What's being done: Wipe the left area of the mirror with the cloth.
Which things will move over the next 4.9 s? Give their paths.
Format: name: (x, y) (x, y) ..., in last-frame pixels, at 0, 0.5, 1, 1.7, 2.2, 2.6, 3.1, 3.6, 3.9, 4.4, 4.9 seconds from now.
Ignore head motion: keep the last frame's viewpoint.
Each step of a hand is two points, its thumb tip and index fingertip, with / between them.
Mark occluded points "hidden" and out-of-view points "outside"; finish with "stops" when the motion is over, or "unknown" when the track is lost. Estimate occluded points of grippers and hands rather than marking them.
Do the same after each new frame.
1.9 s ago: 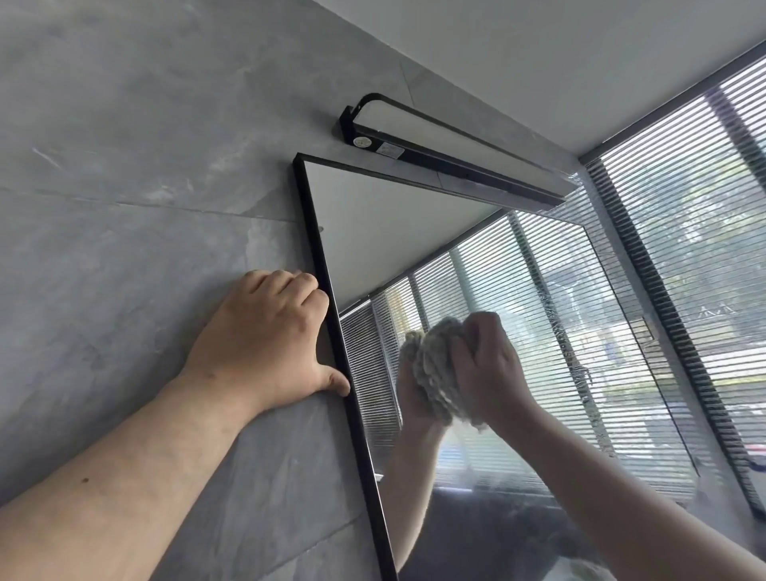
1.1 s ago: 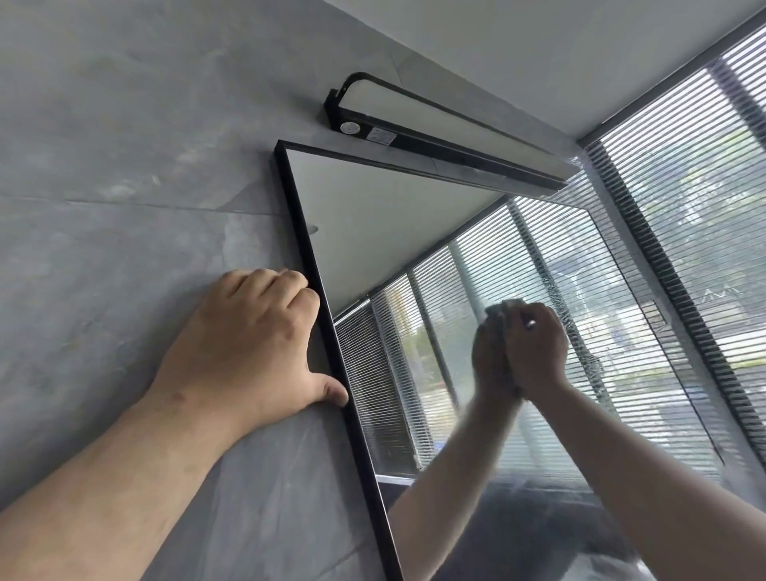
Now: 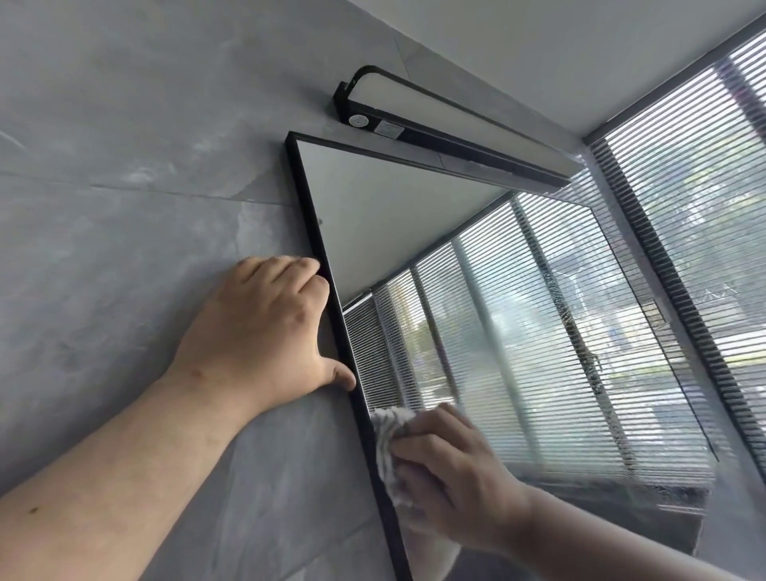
gray cloth: (397, 461) (392, 360) (336, 251) (340, 261) (311, 168) (333, 179) (427, 206) (391, 342) (365, 314) (355, 290) (381, 311)
left hand: (358, 395)/(299, 309) (367, 380)/(308, 255) (364, 375)/(309, 264) (329, 292)/(297, 178) (338, 279)/(290, 166) (337, 275)/(297, 155) (337, 277)/(299, 157) (340, 285)/(297, 178) (342, 300)/(298, 179) (342, 300)/(296, 183) (348, 311)/(302, 198)
right hand: (396, 445)/(392, 435) (390, 361)/(387, 327) (336, 244)/(331, 225) (329, 247)/(332, 229) (302, 149)/(305, 142) (338, 164)/(335, 147) (428, 177)/(417, 178) (398, 334)/(384, 307) (369, 298)/(357, 275) (358, 276)/(349, 250) (391, 298)/(380, 274)

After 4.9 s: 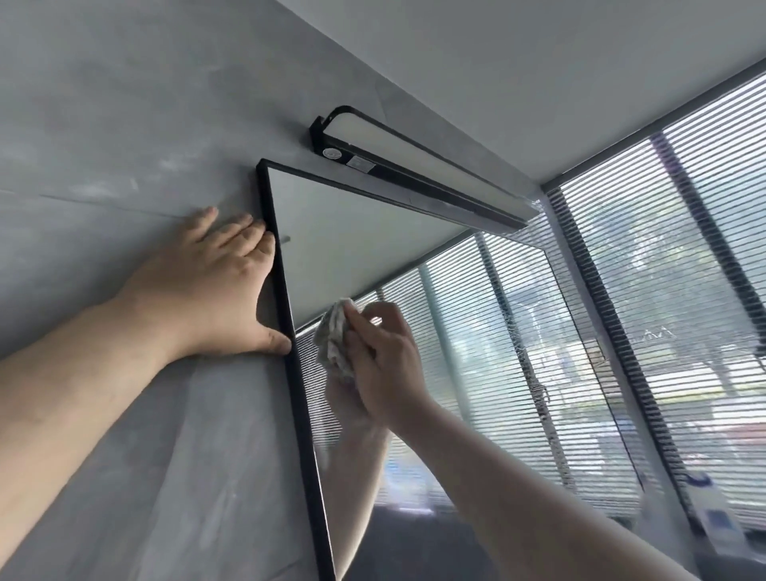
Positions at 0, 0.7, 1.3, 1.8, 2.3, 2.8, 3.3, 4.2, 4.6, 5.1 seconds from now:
gray cloth: (339, 339) (477, 366) (482, 360) (498, 355) (497, 341) (464, 300) (495, 341) (396, 321) (437, 318) (332, 239)
left hand: (305, 339)/(270, 223) (304, 356)/(256, 251) (301, 349)/(250, 251) (315, 345)/(260, 245) (301, 352)/(254, 250) (303, 353)/(253, 251) (305, 350)/(250, 255) (301, 353)/(247, 255) (301, 354)/(244, 260) (300, 354)/(239, 270)
right hand: (349, 327)/(342, 303) (484, 348)/(474, 357) (487, 352)/(468, 355) (500, 346)/(485, 347) (502, 332)/(487, 335) (469, 285)/(464, 285) (500, 320)/(489, 326) (403, 313)/(393, 304) (441, 294)/(437, 288) (331, 218)/(328, 216)

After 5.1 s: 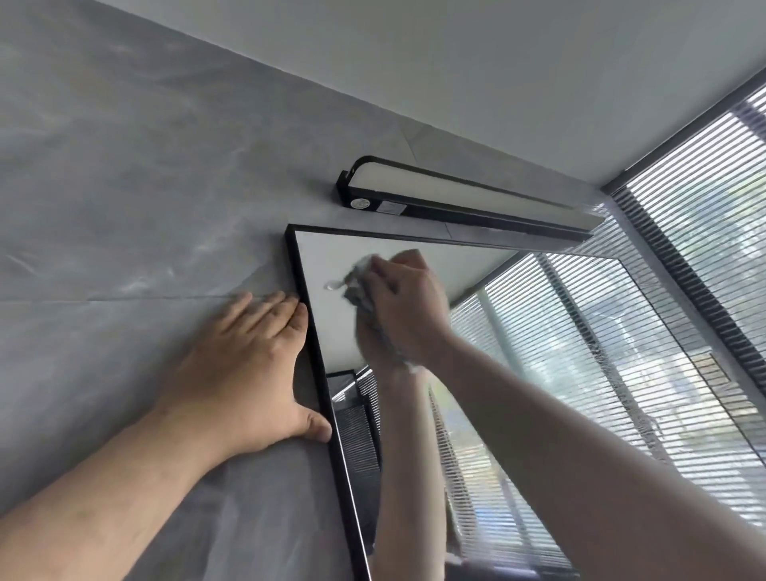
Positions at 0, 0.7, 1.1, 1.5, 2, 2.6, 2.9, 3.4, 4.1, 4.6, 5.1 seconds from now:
gray cloth: (365, 291) (386, 257) (493, 273) (470, 270) (550, 332) (521, 290) (514, 280) (522, 322) (495, 315) (449, 328) (428, 305)
left hand: (337, 427)/(275, 337) (302, 300)/(298, 203) (307, 296)/(302, 203) (304, 297)/(299, 206) (302, 298)/(296, 209) (303, 298)/(298, 209) (305, 299)/(298, 209) (308, 300)/(295, 212) (302, 310)/(286, 243) (305, 305)/(289, 246) (302, 314)/(288, 249)
right hand: (361, 271)/(359, 268) (393, 247)/(389, 236) (497, 249)/(484, 255) (472, 249)/(465, 249) (550, 310)/(541, 323) (517, 264)/(508, 265) (511, 253)/(501, 260) (523, 295)/(511, 303) (500, 305)/(487, 309) (444, 298)/(439, 300) (433, 299)/(427, 287)

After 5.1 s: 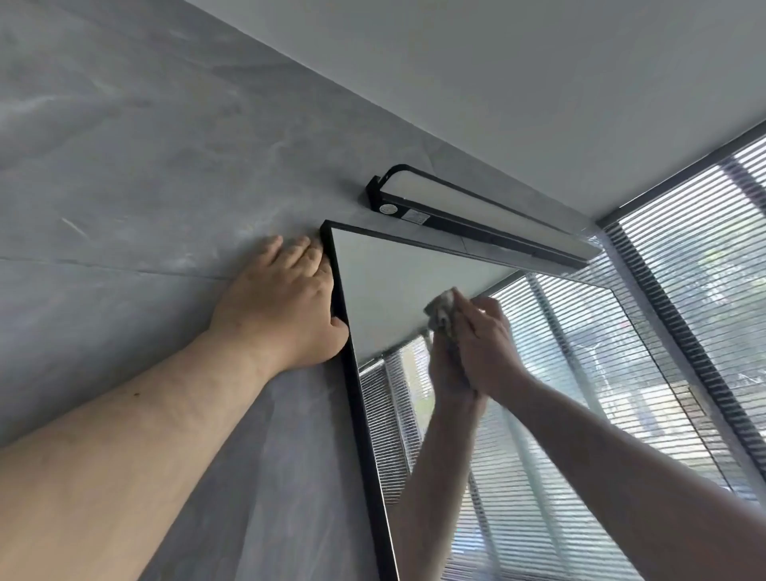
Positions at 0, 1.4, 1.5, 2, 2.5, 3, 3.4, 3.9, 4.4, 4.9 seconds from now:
gray cloth: (446, 314) (518, 313) (508, 299) (406, 273) (360, 286) (406, 521) (348, 278) (362, 331) outside outside
left hand: (338, 308)/(325, 245) (337, 313)/(326, 255) (337, 309)/(326, 251) (340, 308)/(330, 246) (336, 343)/(323, 280) (342, 356)/(325, 282) (346, 352)/(327, 282) (345, 355)/(324, 285) (365, 441)/(340, 334) outside/(362, 456)
right hand: (453, 308)/(445, 296) (522, 295)/(513, 299) (500, 276)/(499, 282) (409, 252)/(402, 239) (369, 271)/(361, 258) (405, 499)/(388, 455) (353, 263)/(345, 248) (369, 317)/(361, 298) outside/(425, 561) outside

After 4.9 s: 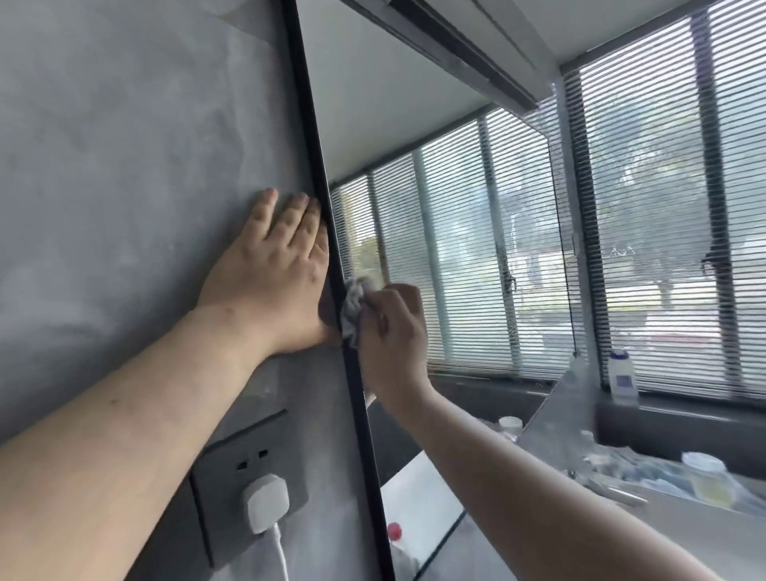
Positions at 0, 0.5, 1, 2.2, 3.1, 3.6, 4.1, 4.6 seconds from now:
gray cloth: (354, 311) (384, 437) (387, 459) (383, 313) (424, 380) (369, 336) (438, 337) (394, 305)
left hand: (355, 315)/(320, 210) (366, 351)/(325, 233) (365, 363)/(327, 247) (366, 359)/(327, 245) (369, 364)/(329, 245) (360, 347)/(330, 248) (373, 362)/(333, 245) (368, 360)/(331, 246)
right hand: (372, 306)/(361, 310) (395, 428)/(386, 419) (395, 455)/(392, 449) (397, 310)/(391, 305) (436, 379)/(429, 378) (380, 337)/(372, 325) (450, 317)/(444, 315) (397, 297)/(407, 290)

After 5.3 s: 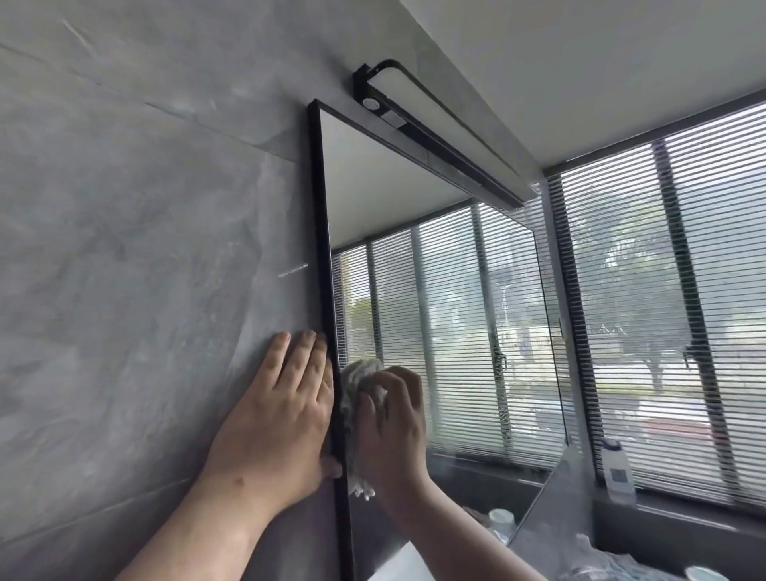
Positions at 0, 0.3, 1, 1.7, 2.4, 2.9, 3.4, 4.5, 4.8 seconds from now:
gray cloth: (358, 413) (378, 393) (360, 421) (410, 406) (357, 291) (352, 387) (366, 383) (367, 319) (362, 301)
left hand: (339, 471)/(315, 353) (356, 449)/(324, 338) (346, 425)/(329, 345) (332, 482)/(299, 371) (332, 464)/(302, 369) (331, 463)/(306, 367) (333, 464)/(307, 368) (343, 357)/(310, 240) (342, 353)/(315, 237)
right hand: (368, 395)/(365, 381) (386, 388)/(378, 393) (369, 417)/(362, 412) (423, 390)/(421, 379) (364, 299)/(360, 271) (359, 378)/(348, 350) (360, 387)/(372, 361) (363, 337)/(348, 316) (344, 315)/(344, 302)

